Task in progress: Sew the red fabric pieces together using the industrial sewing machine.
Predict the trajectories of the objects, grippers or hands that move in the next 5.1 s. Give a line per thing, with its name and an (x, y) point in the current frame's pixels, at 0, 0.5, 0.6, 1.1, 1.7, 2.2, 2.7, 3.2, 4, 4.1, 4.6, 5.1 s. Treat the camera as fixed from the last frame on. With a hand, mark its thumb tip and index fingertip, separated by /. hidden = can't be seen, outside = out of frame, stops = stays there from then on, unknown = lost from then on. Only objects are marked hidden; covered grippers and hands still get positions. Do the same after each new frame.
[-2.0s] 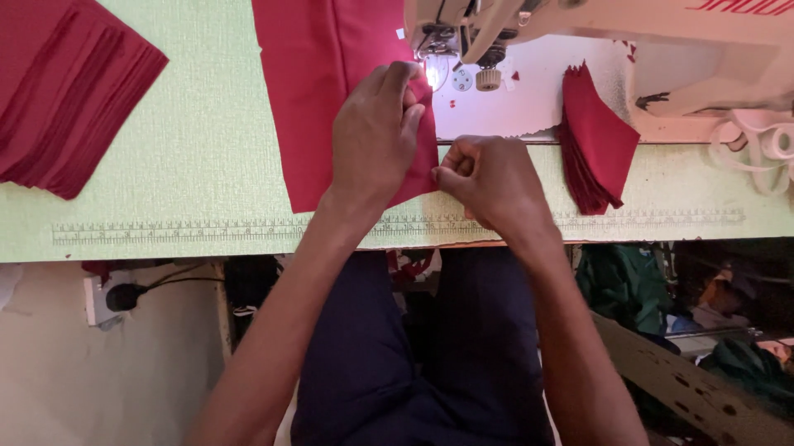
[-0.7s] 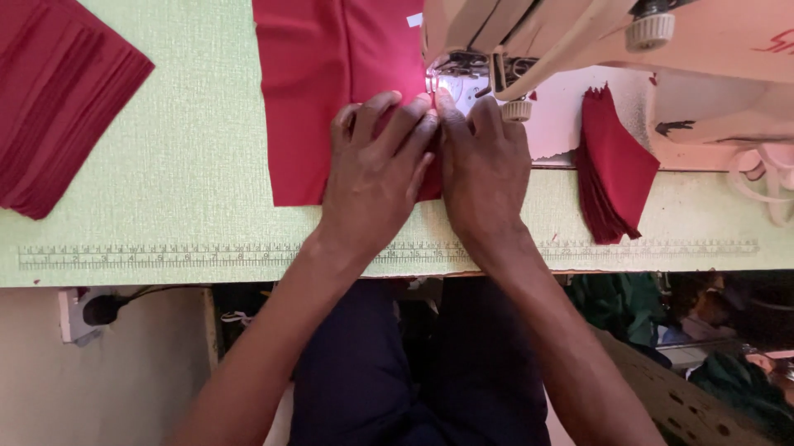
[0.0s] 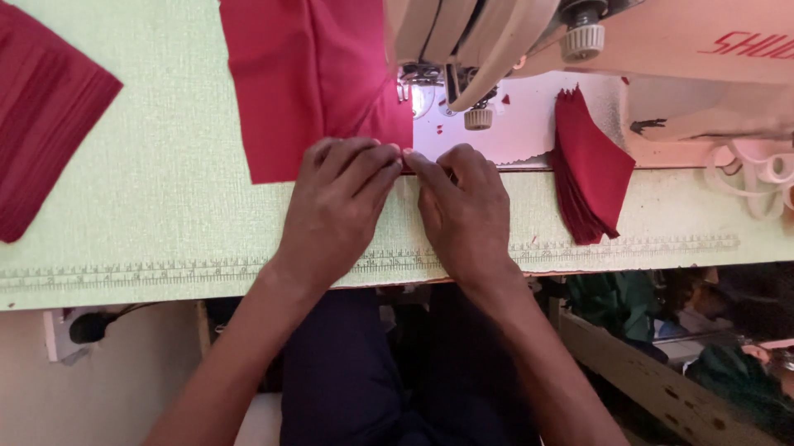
long red fabric panel: (316, 62) (311, 24) (313, 21) (329, 38) outside stops
small triangular red fabric piece: (391, 121) (380, 80) (383, 75) (402, 99) (390, 96) stops
stack of folded red fabric panels: (37, 111) (37, 111) (37, 111) (37, 111) (37, 111) (37, 129) (63, 154) (177, 176) (142, 189) stops
long red fabric panel: hidden hidden hidden hidden hidden hidden hidden hidden hidden hidden (248, 204) (337, 343)
left hand: (392, 174)/(403, 162) (392, 139)/(401, 129) (396, 136)/(404, 123) (388, 151)/(413, 145) (67, 113)/(67, 77) (44, 117)/(21, 120) (70, 159)/outside (126, 153)/(107, 120) (200, 183)/(189, 185) (205, 181)/(191, 184) (345, 222)/(338, 212) (221, 173)/(262, 143)
right hand: (431, 179)/(412, 151) (729, 180)/(738, 167) (736, 202)/(720, 186) (690, 198)/(692, 198) (454, 218)/(450, 217) (452, 223)/(448, 220) (450, 222)/(447, 219) (450, 217)/(446, 214) (445, 211)/(444, 208) (445, 210)/(445, 208) (342, 242)/(356, 200) (396, 412)/(402, 421)

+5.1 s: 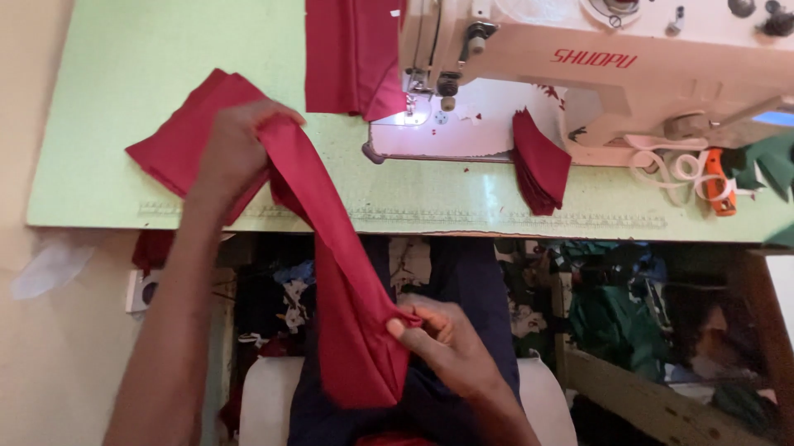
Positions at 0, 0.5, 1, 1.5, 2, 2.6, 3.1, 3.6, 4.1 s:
long red fabric panel: (345, 266) (376, 266) (387, 241) (386, 223) (389, 215) (387, 207) (390, 229) (388, 225) (390, 221)
small triangular red fabric piece: hidden hidden hidden hidden (551, 177) (496, 185) (429, 163) (424, 157) (433, 163)
left hand: (274, 147)/(306, 125) (338, 178)/(345, 162) (422, 192)/(394, 126) (411, 193)/(406, 162) (432, 194)/(426, 166) (495, 201)/(489, 189) (421, 144)/(418, 139) (417, 131)/(414, 135) (437, 176)/(430, 147)
right hand: (388, 321)/(393, 334) (425, 315)/(422, 301) (437, 292)/(427, 293) (544, 203)/(548, 206) (539, 189)/(544, 185) (488, 211)/(499, 189) (437, 200)/(444, 186) (435, 193)/(436, 192) (447, 156)/(440, 138)

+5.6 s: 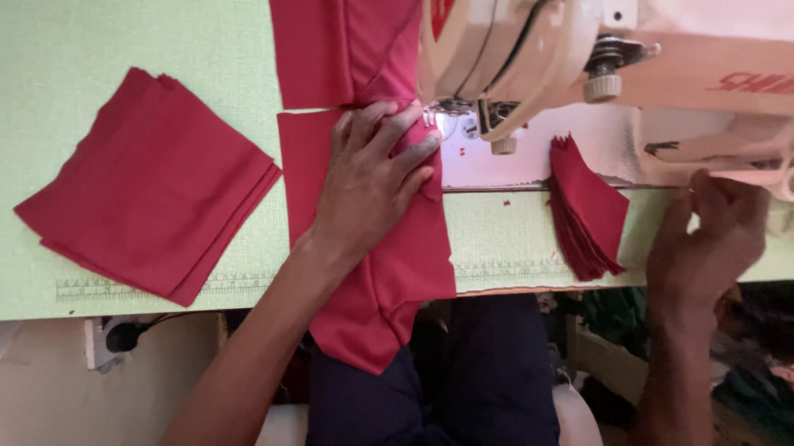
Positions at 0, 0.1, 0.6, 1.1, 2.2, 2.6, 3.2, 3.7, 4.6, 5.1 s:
long red fabric panel: (370, 235) (368, 243) (360, 207) (359, 159) (358, 141) (358, 141) (357, 151) (340, 135) (360, 89) (360, 89)
small triangular red fabric piece: (419, 149) (424, 159) (384, 11) (384, 11) (384, 11) (384, 11) (384, 11) (384, 11) hidden hidden
tiny white label: hidden hidden hidden hidden (451, 180) (440, 172) (428, 148) (411, 130) (407, 67) (407, 67)
left hand: (427, 171)/(431, 141) (428, 185)/(434, 152) (416, 177)/(428, 157) (408, 100)/(412, 71) (449, 178)/(450, 170) (430, 171)/(427, 174) (424, 186)/(430, 156) (398, 169)/(413, 142) (489, 210)/(500, 189) (493, 204)/(503, 194)
right hand: (697, 188)/(697, 176) (701, 191)/(701, 178) (444, 274)/(446, 239) (424, 251)/(418, 230) (455, 191)/(454, 180) (447, 178)/(448, 176) (444, 143)/(450, 146) (436, 154)/(421, 137) (567, 193)/(573, 190) (588, 173)/(592, 170)

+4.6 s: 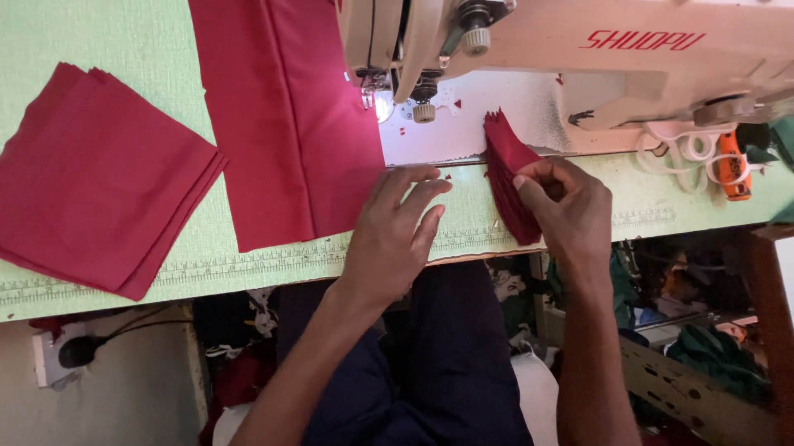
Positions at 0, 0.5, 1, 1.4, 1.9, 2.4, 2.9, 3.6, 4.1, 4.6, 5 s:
long red fabric panel: (292, 99) (292, 99) (292, 99) (292, 99) (283, 93) (283, 91) (263, 87) (260, 46) (245, 37) (244, 50) (227, 11)
small triangular red fabric piece: (519, 167) (525, 165) (421, 234) (359, 183) (357, 166) (365, 164) (344, 162) (326, 111) (310, 79) (308, 95) (299, 42)
left hand: (439, 203)/(448, 182) (442, 197)/(451, 186) (432, 200)/(439, 212) (375, 126)/(376, 124) (375, 130)/(367, 107) (383, 165)/(379, 137) (373, 174)/(368, 140) (364, 177)/(371, 163) (349, 143)/(357, 131) (354, 149)/(362, 137) (336, 131)/(341, 104)
right hand: (515, 182)/(520, 179) (531, 162)/(534, 159) (439, 237)/(449, 218) (391, 195)/(393, 201) (396, 187)/(400, 197) (402, 164)/(392, 151) (379, 133)/(372, 121) (393, 168)/(377, 154) (607, 144)/(607, 121) (610, 161)/(616, 149) (407, 191)/(407, 188)

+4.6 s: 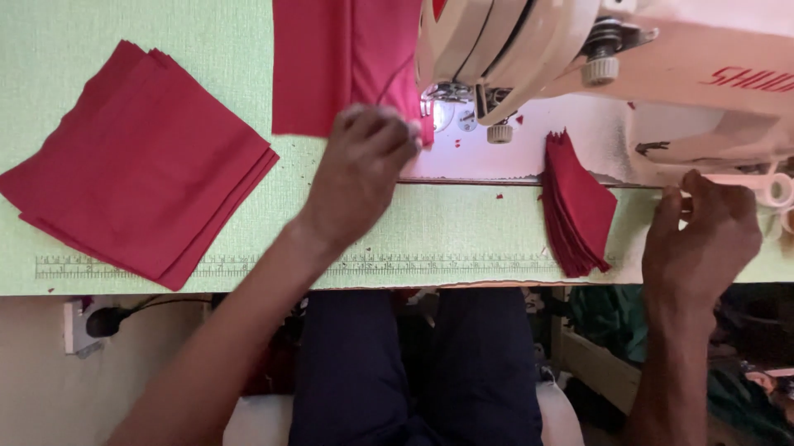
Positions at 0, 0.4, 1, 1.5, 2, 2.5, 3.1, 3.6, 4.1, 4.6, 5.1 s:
long red fabric panel: (345, 43) outside (364, 49) stops
small triangular red fabric piece: (404, 97) (394, 38) (425, 72) stops
long red fabric panel: hidden hidden hidden (361, 234) (282, 306) (376, 264) (371, 254) (365, 233) (365, 233) (365, 233) (379, 249)
small triangular red fabric piece: hidden hidden hidden hidden hidden hidden hidden (578, 185) (573, 160) (551, 187) (432, 175)
left hand: (414, 151)/(425, 140) (394, 130)/(405, 103) (264, 142)/(254, 140) (352, 191)/(351, 196) (244, 171)/(263, 146) (390, 129)/(395, 107) (427, 194)/(420, 159) (513, 221)/(509, 197) (529, 212)/(520, 180) (535, 198)/(532, 181) (438, 132)/(431, 128)
right hand: (682, 190)/(690, 178) (462, 200)/(462, 197) (473, 193)/(470, 194) (385, 224)/(399, 165) (337, 431)/(348, 434) (444, 357)/(450, 351) (557, 173)/(565, 172) (589, 179)/(579, 175) (589, 168)/(587, 167) (565, 207)/(564, 190) (441, 223)/(454, 205)

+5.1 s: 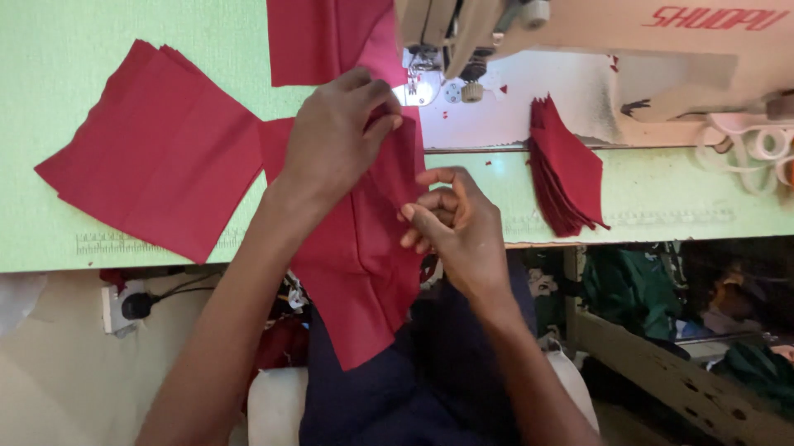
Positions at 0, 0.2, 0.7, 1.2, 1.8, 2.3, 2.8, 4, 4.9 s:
long red fabric panel: (354, 235) (355, 236) (352, 241) (347, 240) (342, 238) (333, 229) (334, 226) (323, 148) (334, 131)
small triangular red fabric piece: (397, 161) (400, 152) (401, 153) (390, 142) (384, 141) (379, 128) (372, 115) (356, 2) (356, 2)
left hand: (401, 119)/(393, 115) (400, 111)/(392, 109) (393, 113)/(403, 107) (413, 166)/(401, 126) (411, 165)/(404, 122) (408, 161)/(406, 119) (406, 171)/(402, 142) (400, 167)/(399, 142) (434, 170)/(435, 169)
right hand: (408, 206)/(421, 189) (415, 192)/(415, 188) (421, 194)/(412, 190) (427, 132)/(414, 113) (486, 135)/(476, 99) (701, 175)/(696, 159) (658, 165)/(653, 160) (492, 116)/(502, 114) (446, 182)/(443, 171)

